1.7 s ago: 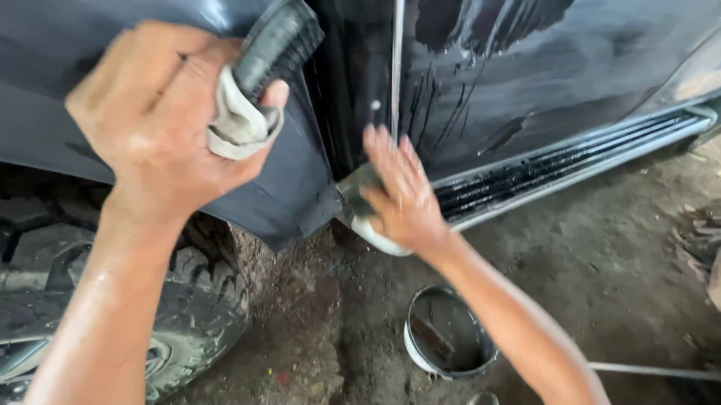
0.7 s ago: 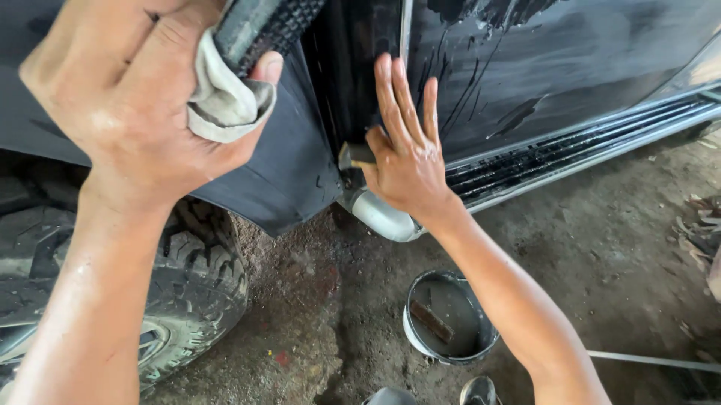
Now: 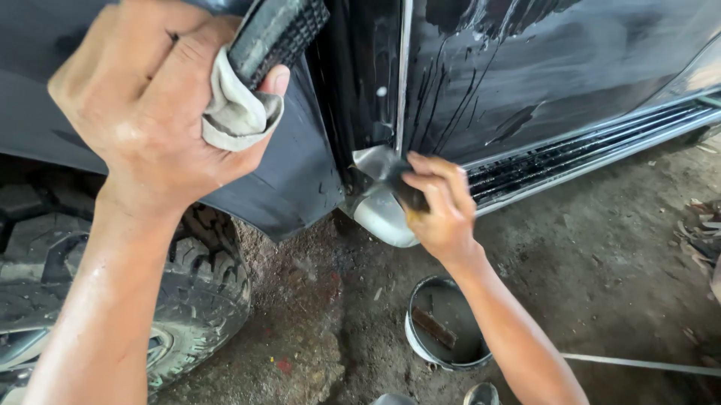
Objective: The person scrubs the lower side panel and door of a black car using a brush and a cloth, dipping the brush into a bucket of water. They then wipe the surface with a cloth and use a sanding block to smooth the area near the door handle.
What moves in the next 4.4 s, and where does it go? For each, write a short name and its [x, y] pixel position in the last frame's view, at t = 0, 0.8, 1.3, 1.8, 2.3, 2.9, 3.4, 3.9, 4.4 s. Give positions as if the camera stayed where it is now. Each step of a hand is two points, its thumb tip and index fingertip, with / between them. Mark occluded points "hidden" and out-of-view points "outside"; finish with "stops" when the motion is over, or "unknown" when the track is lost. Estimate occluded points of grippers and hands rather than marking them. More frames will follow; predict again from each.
off-white cloth: [239, 113] [237, 124] [212, 127] [121, 136] [215, 139] [267, 136] [258, 141] [259, 138] [250, 135]
black rubber sanding block: [277, 36] [275, 30] [257, 47] [167, 38] [250, 51] [307, 62] [294, 72] [296, 70] [289, 67]
gray sandpaper with yellow backing: [389, 177] [357, 144] [339, 119] [465, 332] [461, 312] [455, 282] [469, 19] [491, 5] [538, 32]
left hand: [249, 80]/[227, 42] [264, 75]/[224, 39] [233, 96]/[199, 50] [164, 108]/[83, 58] [254, 85]/[186, 71] [298, 94]/[259, 65] [294, 93]/[250, 68] [293, 92]/[250, 64] [281, 97]/[240, 68]
right hand: [401, 190]/[411, 182] [372, 160]/[377, 113] [345, 168]/[363, 96] [464, 339]/[466, 321] [428, 314]/[430, 303] [460, 289]/[474, 278] [479, 92]/[494, 10] [506, 65]/outside [520, 71]/[534, 7]

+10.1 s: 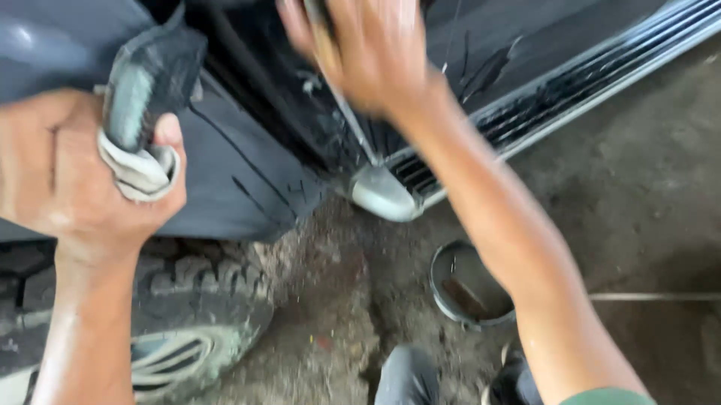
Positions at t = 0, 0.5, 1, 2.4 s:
off-white cloth: [140, 171] [162, 175] [152, 168] [150, 150]
black rubber sanding block: [152, 90] [178, 99] [172, 93] [165, 75]
gray sandpaper with yellow backing: [322, 28] [383, 53] outside outside
left hand: [153, 152]/[113, 123] [170, 139]/[115, 114] [161, 146]/[121, 126] [161, 107]/[113, 88]
right hand: [318, 48]/outside [344, 78]/outside outside outside

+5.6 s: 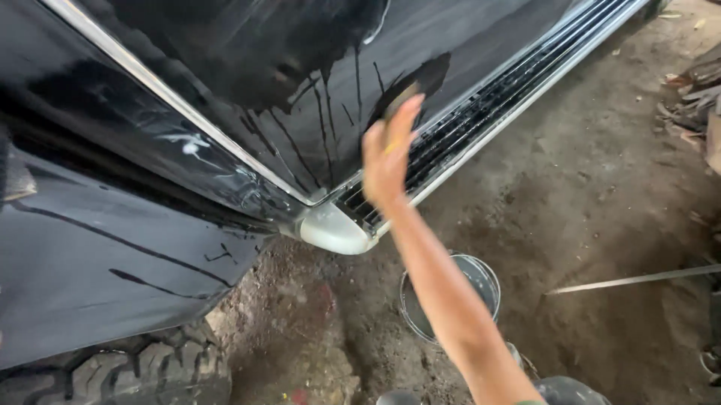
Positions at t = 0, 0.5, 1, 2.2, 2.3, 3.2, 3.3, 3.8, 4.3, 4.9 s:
off-white cloth: hidden hidden hidden hidden outside outside outside [2, 297] outside [2, 300]
black rubber sanding block: hidden hidden hidden hidden outside outside outside [2, 199] outside [7, 202]
gray sandpaper with yellow backing: [399, 115] [457, 115] [449, 89] [444, 232] [435, 152] [219, 5] outside outside [244, 21] [335, 21]
right hand: [376, 127]/[417, 101] [450, 110]/[449, 99] [437, 106]/[447, 87] [432, 242]/[441, 236] [409, 176]/[440, 128] [237, 19]/outside [241, 19]/outside outside [289, 32]/outside [319, 58]/outside

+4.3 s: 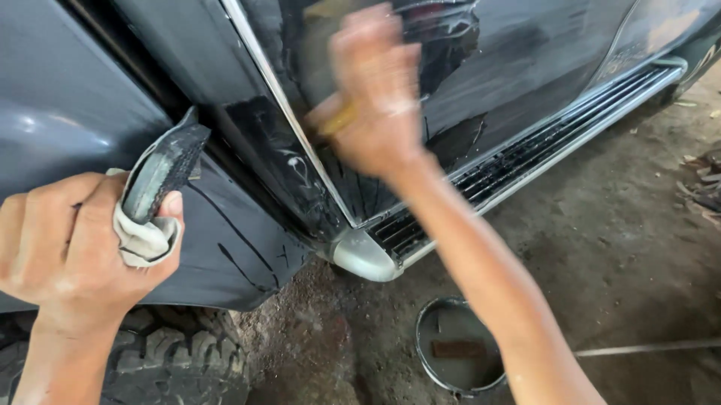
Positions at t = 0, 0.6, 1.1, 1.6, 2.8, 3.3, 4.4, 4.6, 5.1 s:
off-white cloth: [145, 239] [151, 238] [138, 238] hidden hidden [440, 363] [474, 239] [507, 229] [624, 94]
black rubber sanding block: [164, 169] [170, 170] [157, 173] hidden [483, 343] [538, 323] [666, 182] [706, 120] outside
gray sandpaper with yellow backing: [329, 68] [397, 72] [480, 187] [451, 319] hidden hidden hidden hidden hidden
right hand: [361, 77]/[390, 14] [380, 97]/[427, 53] [468, 196]/[474, 174] [459, 326]/[466, 318] [491, 365]/[497, 343] [537, 339]/[551, 336] [667, 179]/[680, 183] [699, 113]/[706, 120] outside

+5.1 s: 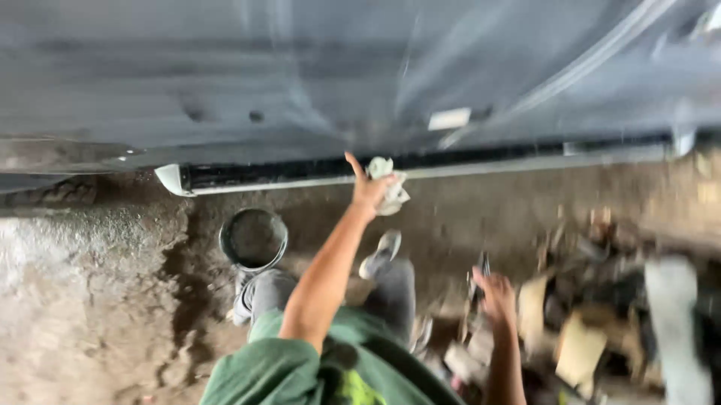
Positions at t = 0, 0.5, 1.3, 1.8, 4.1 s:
off-white cloth: [388, 187] [418, 189] [418, 152] [445, 179] outside
black rubber sanding block: [481, 281] [511, 261] [494, 181] [445, 158] [285, 205]
left hand: [394, 168]/[349, 150] [421, 174]/[371, 177] [425, 146]/[383, 133] [446, 164]/[447, 165] [285, 202]/[285, 200]
right hand: [478, 260]/[482, 271] [506, 257]/[512, 257] [488, 185]/[492, 175] [449, 148]/[446, 151] outside

